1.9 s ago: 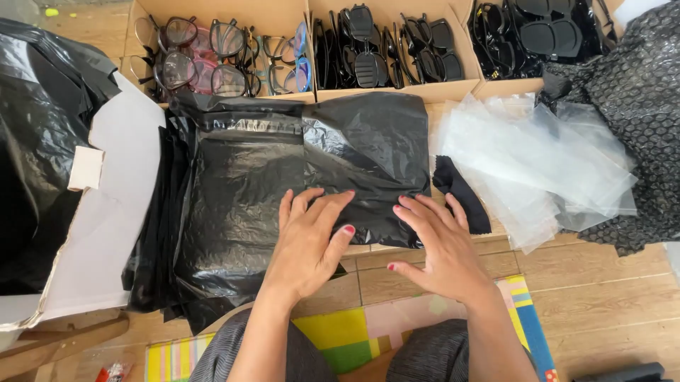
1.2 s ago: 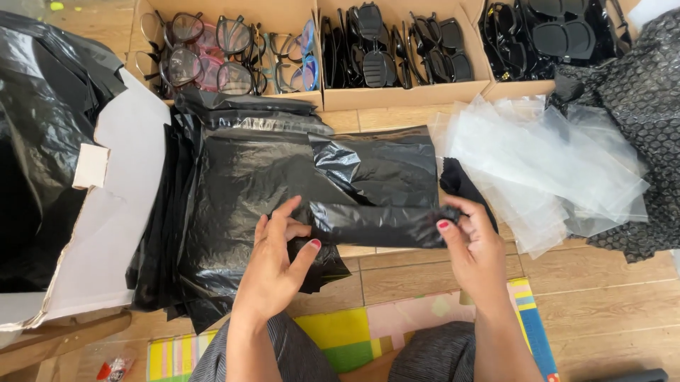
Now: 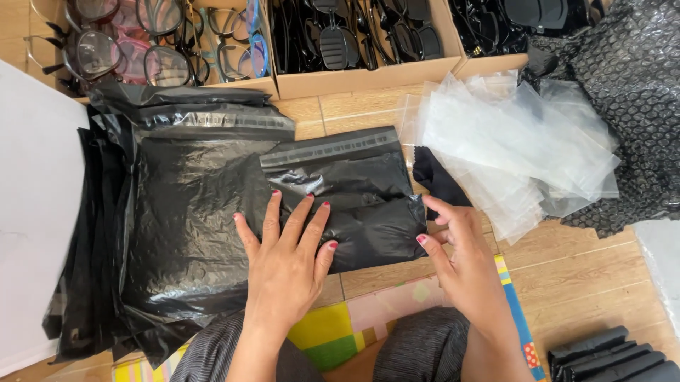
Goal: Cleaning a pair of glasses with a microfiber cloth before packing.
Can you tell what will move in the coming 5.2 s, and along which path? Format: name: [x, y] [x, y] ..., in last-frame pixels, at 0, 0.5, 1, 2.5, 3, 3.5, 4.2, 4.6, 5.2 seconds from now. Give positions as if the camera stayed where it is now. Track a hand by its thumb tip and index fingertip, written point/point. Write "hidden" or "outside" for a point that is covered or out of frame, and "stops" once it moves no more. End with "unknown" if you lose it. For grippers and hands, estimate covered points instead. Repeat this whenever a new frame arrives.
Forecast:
black plastic mailer package: [345, 204] [339, 209] [336, 216] [358, 240] [337, 273] [395, 281] [397, 294] [399, 292] [326, 254]
left hand: [332, 244]/[325, 208] [300, 239]/[298, 205] [272, 239]/[293, 236] [350, 262]/[347, 259] [336, 293]/[337, 265] [395, 316]/[380, 279] [386, 327]/[376, 291] [394, 332]/[375, 294] [343, 275]/[331, 255]
right hand: [426, 237]/[425, 203] [362, 275]/[371, 218] [393, 261]/[371, 233] [426, 244]/[442, 212] [449, 289]/[424, 246] [426, 273]/[430, 264] [463, 315]/[465, 279] [440, 280]/[447, 284] [432, 324]/[386, 246]

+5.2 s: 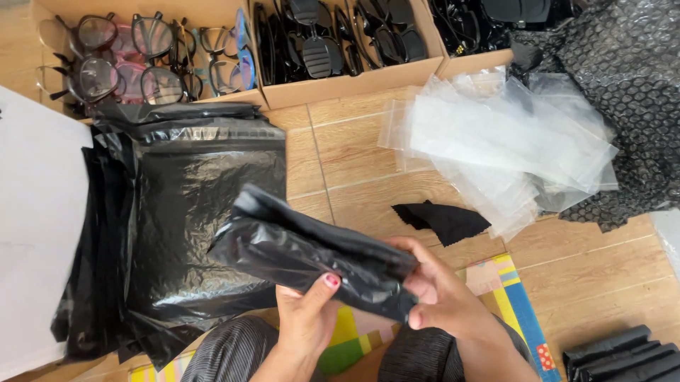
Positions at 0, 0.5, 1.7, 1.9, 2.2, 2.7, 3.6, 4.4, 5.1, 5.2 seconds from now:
black plastic mailer package: [317, 257] [391, 253] [371, 283] [359, 294] [346, 308] [348, 249] outside outside outside outside
left hand: [336, 277]/[324, 258] [313, 297]/[328, 239] [294, 269]/[318, 261] [291, 288]/[317, 276] [234, 309]/[276, 245] [357, 286]/[344, 268] outside outside outside/[667, 368] outside/[665, 372]
right hand: [415, 322]/[378, 247] [468, 232]/[470, 237] [454, 247]/[447, 247] [412, 302]/[416, 256] [410, 297]/[401, 282] [407, 277]/[391, 234] outside outside outside outside

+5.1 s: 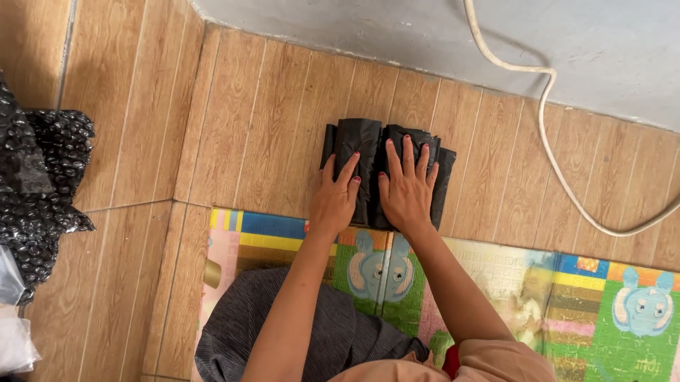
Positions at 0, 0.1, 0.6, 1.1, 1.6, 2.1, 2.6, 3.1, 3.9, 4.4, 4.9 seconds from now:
left hand: [357, 178]/[357, 152] [359, 180]/[360, 154] [361, 208]/[357, 176] outside outside outside outside outside outside outside outside
right hand: [383, 173]/[389, 142] [381, 173]/[389, 142] [372, 181]/[376, 145] [203, 335]/[163, 314] outside outside outside outside outside outside outside

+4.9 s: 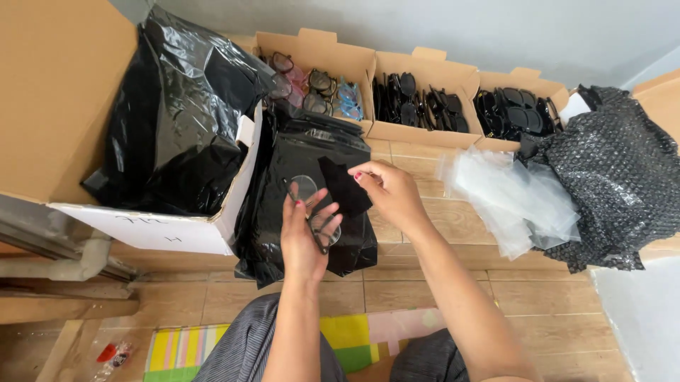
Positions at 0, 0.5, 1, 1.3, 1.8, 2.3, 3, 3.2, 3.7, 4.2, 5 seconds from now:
black microfiber cloth: [344, 187] [377, 174] [368, 225] [399, 229] [397, 243] [417, 218] [451, 201] [413, 218] [435, 209] [443, 240] [455, 227]
black half-rim glasses with clear lenses: [313, 214] [342, 223] [386, 204] [410, 202] [417, 220] [422, 212] [418, 243] [399, 219] [415, 219] [445, 224] [448, 219]
left hand: [298, 204]/[294, 185] [336, 213]/[338, 195] [375, 198]/[386, 188] [394, 206]/[403, 199] [391, 219]/[411, 212] [380, 218]/[412, 224] [420, 226]/[432, 228] [376, 222]/[384, 220] [400, 215]/[403, 207] [432, 217]/[443, 202] [441, 227]/[439, 226]
right hand: [356, 176]/[350, 172] [388, 175]/[388, 171] [375, 293]/[365, 254] [401, 281]/[387, 261] [403, 288]/[388, 278] [410, 262]/[407, 252] [438, 270]/[432, 229] [416, 284]/[396, 251] [421, 256]/[423, 243] [420, 257]/[418, 253] [436, 241]/[440, 239]

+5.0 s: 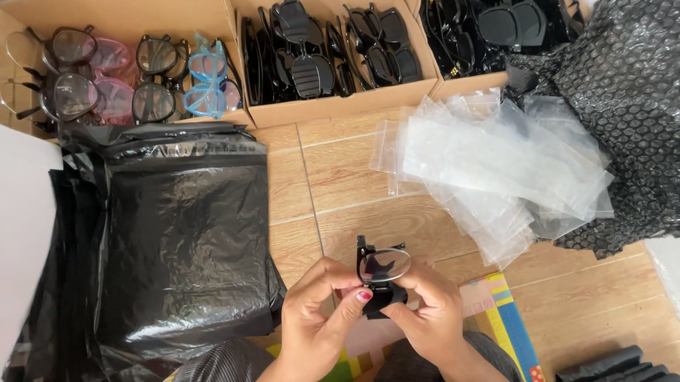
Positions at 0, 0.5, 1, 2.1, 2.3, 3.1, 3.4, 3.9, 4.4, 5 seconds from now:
black microfiber cloth: [382, 299] [395, 291] [399, 256] [351, 294] [330, 295] [389, 291] [380, 308] [355, 319] [361, 330] [367, 301]
black half-rim glasses with clear lenses: [378, 274] [384, 274] [401, 277] [335, 262] [288, 268] [350, 295] [376, 307] [353, 290] [371, 299] [342, 279]
left hand: [366, 291]/[366, 287] [372, 286]/[372, 280] [372, 293]/[366, 288] [330, 262]/[345, 273] [286, 263]/[296, 277] [368, 305]/[387, 309] [363, 313]/[376, 312] [339, 296]/[361, 301] [351, 304]/[374, 300] [330, 287]/[339, 301]
right hand: [375, 294]/[383, 285] [416, 303]/[384, 279] [390, 285]/[390, 276] outside/[350, 319] outside/[307, 323] [388, 365]/[372, 307] [381, 333]/[381, 318] outside/[335, 335] outside/[339, 343] outside/[340, 322]

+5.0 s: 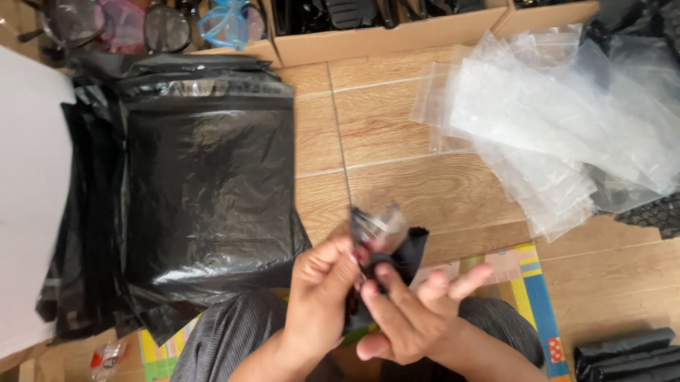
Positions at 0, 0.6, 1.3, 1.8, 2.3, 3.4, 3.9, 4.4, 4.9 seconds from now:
black microfiber cloth: [395, 267] [381, 284] [453, 251] [428, 275] [440, 259] [364, 220] [351, 218] [336, 226] [315, 224]
black half-rim glasses with clear lenses: [372, 244] [343, 245] [470, 250] [440, 262] [416, 268] [424, 212] [386, 230] [375, 244] [378, 250]
left hand: [359, 252]/[368, 267] [331, 248]/[360, 241] [367, 284]/[383, 259] [413, 274]/[414, 254] [421, 271]/[419, 256] [354, 230]/[349, 222] [353, 233]/[325, 240] [358, 228]/[312, 187] [332, 232]/[279, 172]
right hand: [366, 359]/[365, 287] [371, 360]/[356, 305] [481, 262]/[516, 225] [439, 259]/[445, 250] [432, 266]/[450, 247] [484, 232]/[471, 230] [428, 254]/[425, 249] [429, 277]/[424, 273] [445, 294]/[433, 302]

